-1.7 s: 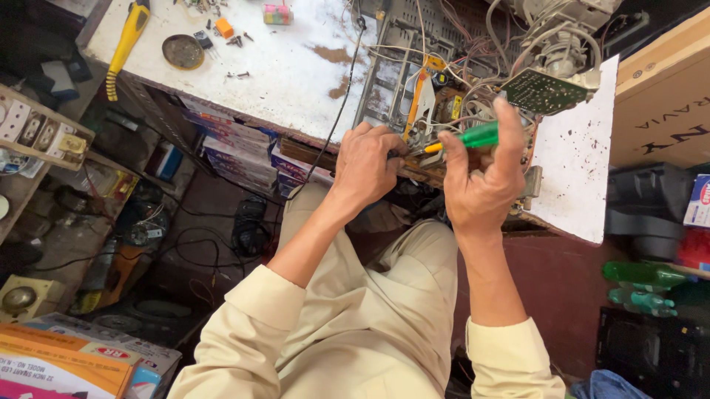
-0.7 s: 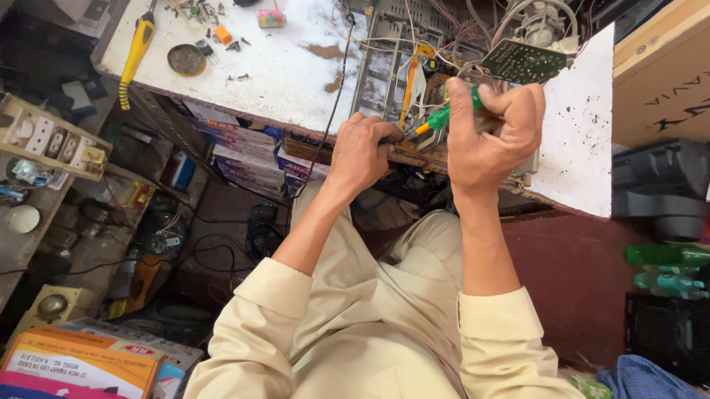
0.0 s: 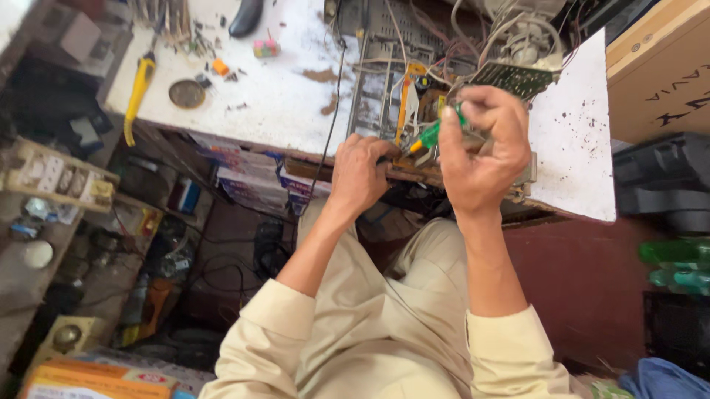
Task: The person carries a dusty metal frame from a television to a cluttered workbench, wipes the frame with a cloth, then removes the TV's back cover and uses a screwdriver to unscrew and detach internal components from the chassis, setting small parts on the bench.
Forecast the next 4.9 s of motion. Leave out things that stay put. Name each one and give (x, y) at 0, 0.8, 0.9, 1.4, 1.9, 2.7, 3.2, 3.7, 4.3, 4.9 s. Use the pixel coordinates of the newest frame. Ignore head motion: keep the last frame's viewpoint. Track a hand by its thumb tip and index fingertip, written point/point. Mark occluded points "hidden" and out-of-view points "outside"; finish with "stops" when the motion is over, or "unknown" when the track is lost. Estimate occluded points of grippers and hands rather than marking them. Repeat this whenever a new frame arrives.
green and yellow screwdriver: (430, 135) (425, 151) (433, 140) (622, 192) (573, 166) (570, 171) stops
TV circuit board on chassis frame: (430, 111) (430, 111) (430, 111) (430, 111) (430, 111) (430, 111) (430, 111) (430, 111) (452, 123) (447, 113)
thin speaker wire: hidden hidden hidden (615, 22) (615, 22) (615, 0) (582, 32) (589, 20) stops
left hand: (386, 167)/(395, 154) (381, 168)/(389, 156) (379, 167)/(386, 153) (366, 169)/(381, 156) (379, 176)/(373, 149) (381, 176)/(367, 150) (380, 176)/(368, 148) (384, 169)/(359, 131) (360, 125)/(352, 120) (359, 114)/(354, 112)
right hand: (448, 108)/(467, 124) (440, 125)/(465, 127) (435, 130)/(458, 126) (650, 208)/(669, 221) (589, 168)/(601, 166) (563, 62)/(562, 58) (550, 86)/(555, 79) (558, 141)/(563, 125) (513, 172)/(526, 165) (517, 166)/(523, 159)

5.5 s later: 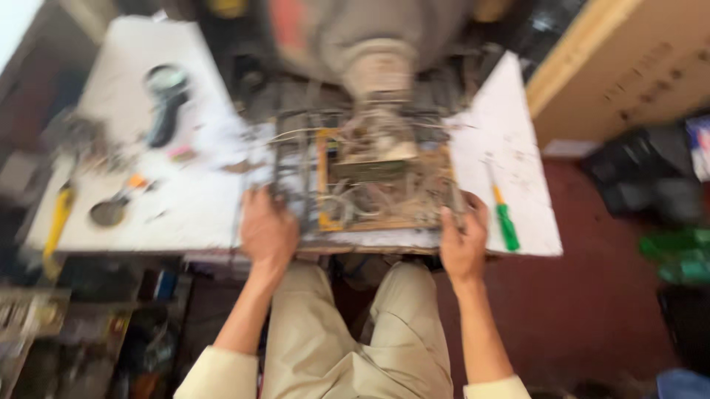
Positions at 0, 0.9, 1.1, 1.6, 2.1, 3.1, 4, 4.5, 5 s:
TV circuit board on chassis frame: (366, 186) (362, 178) (361, 175) (360, 157) (369, 150) stops
left hand: (278, 199)/(270, 189) (270, 196)/(262, 186) (272, 192)/(262, 182) (274, 177)/(267, 165) (277, 182)/(268, 171) (264, 126)/(260, 123) (261, 119)/(259, 107) (286, 109)/(295, 105) (317, 113)/(302, 77)
right hand: (445, 210)/(452, 196) (437, 205)/(446, 187) (437, 199)/(444, 182) (436, 177)/(445, 161) (475, 184)/(488, 174) (496, 216)/(493, 209) stops

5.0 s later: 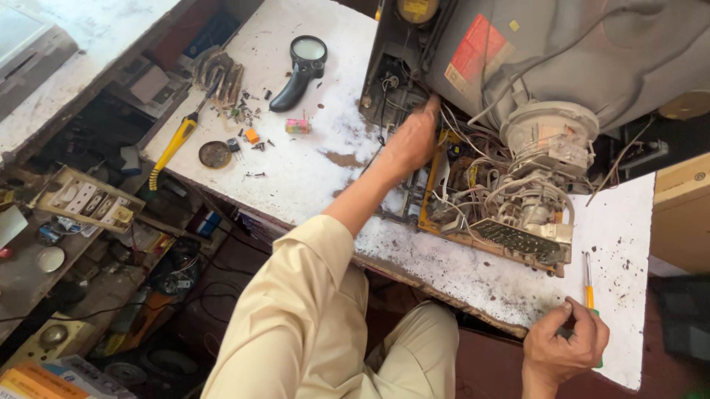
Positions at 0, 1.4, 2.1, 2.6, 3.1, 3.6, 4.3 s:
green and yellow screwdriver: (590, 301) (590, 301) (590, 301) (593, 308) (623, 320) (656, 333) (640, 332)
left hand: (432, 135)/(434, 96) (395, 227)/(378, 172) (390, 219)/(376, 167) (257, 205)/(258, 194) (252, 145)/(256, 143) (252, 150)/(253, 144) (388, 122)/(396, 120)
right hand: (568, 312)/(567, 305) (571, 309)/(596, 306) (547, 278)/(565, 269) (614, 291)/(618, 286) (635, 287)/(632, 285) (647, 339)/(640, 336) (639, 341)/(623, 338)

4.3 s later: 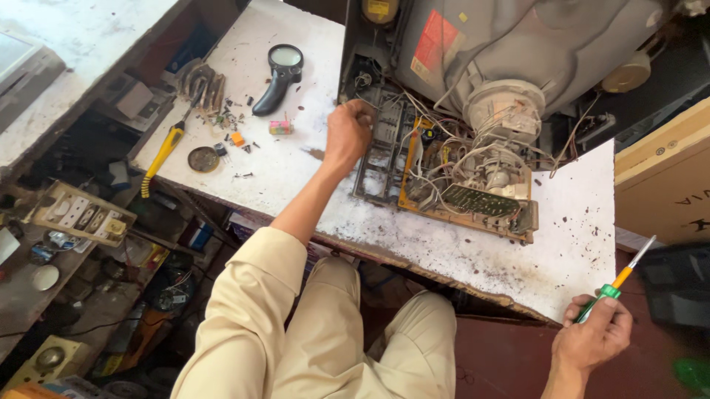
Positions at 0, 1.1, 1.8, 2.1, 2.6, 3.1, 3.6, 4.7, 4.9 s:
green and yellow screwdriver: (611, 289) (605, 276) (604, 276) (603, 276) (602, 276) (491, 218) (253, 95) (297, 52) (311, 52)

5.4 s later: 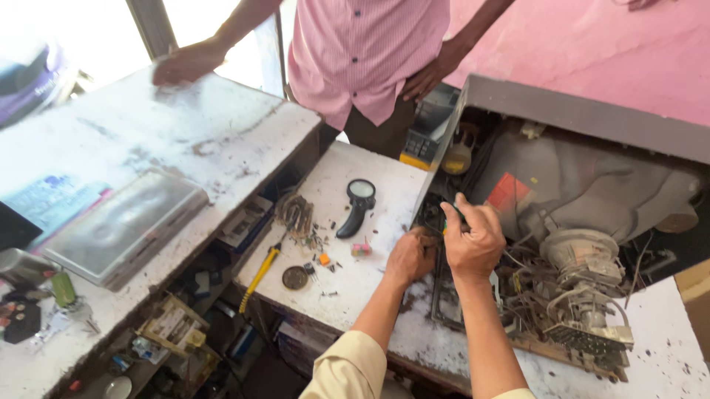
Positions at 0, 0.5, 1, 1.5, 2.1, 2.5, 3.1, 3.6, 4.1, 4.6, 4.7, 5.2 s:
green and yellow screwdriver: (455, 219) (471, 215) (467, 230) (461, 223) stops
left hand: (431, 245)/(438, 242) (432, 248)/(441, 236) (438, 249)/(445, 232) (439, 250)/(445, 236) (437, 250)/(445, 236) (438, 250)/(445, 237) (438, 249)/(445, 236) (442, 246)/(444, 228) (441, 248)/(446, 235) (421, 254)/(425, 241) (386, 260)/(388, 252) (334, 274)/(328, 275)
right hand: (447, 206)/(461, 199) (462, 202)/(475, 203) (470, 203)/(490, 216) (468, 210)/(481, 206) (467, 201)/(481, 210) (465, 198)/(487, 208) (468, 201)/(483, 211) (478, 208)/(491, 213) (471, 197)/(495, 214) (464, 197)/(484, 210) (466, 197)/(485, 207) (471, 200)/(487, 205)

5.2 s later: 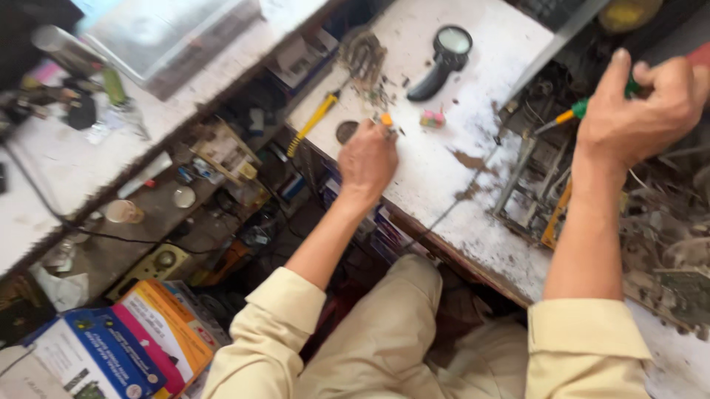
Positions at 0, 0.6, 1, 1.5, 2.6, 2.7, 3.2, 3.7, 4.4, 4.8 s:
green and yellow screwdriver: (580, 110) (555, 126) (581, 382) outside outside stops
left hand: (392, 139)/(385, 138) (405, 161)/(405, 157) (509, 316)/(511, 321) (605, 357)/(597, 360) (527, 325)/(523, 329) (536, 328)/(531, 332) (645, 354)/(639, 364) (598, 336)/(590, 328) (537, 292)/(532, 289) (536, 292)/(530, 289)
right hand: (617, 74)/(642, 86) (535, 144)/(590, 105) (544, 363)/(558, 334) (653, 375)/(657, 369) outside outside (671, 376)/(675, 365) outside outside outside

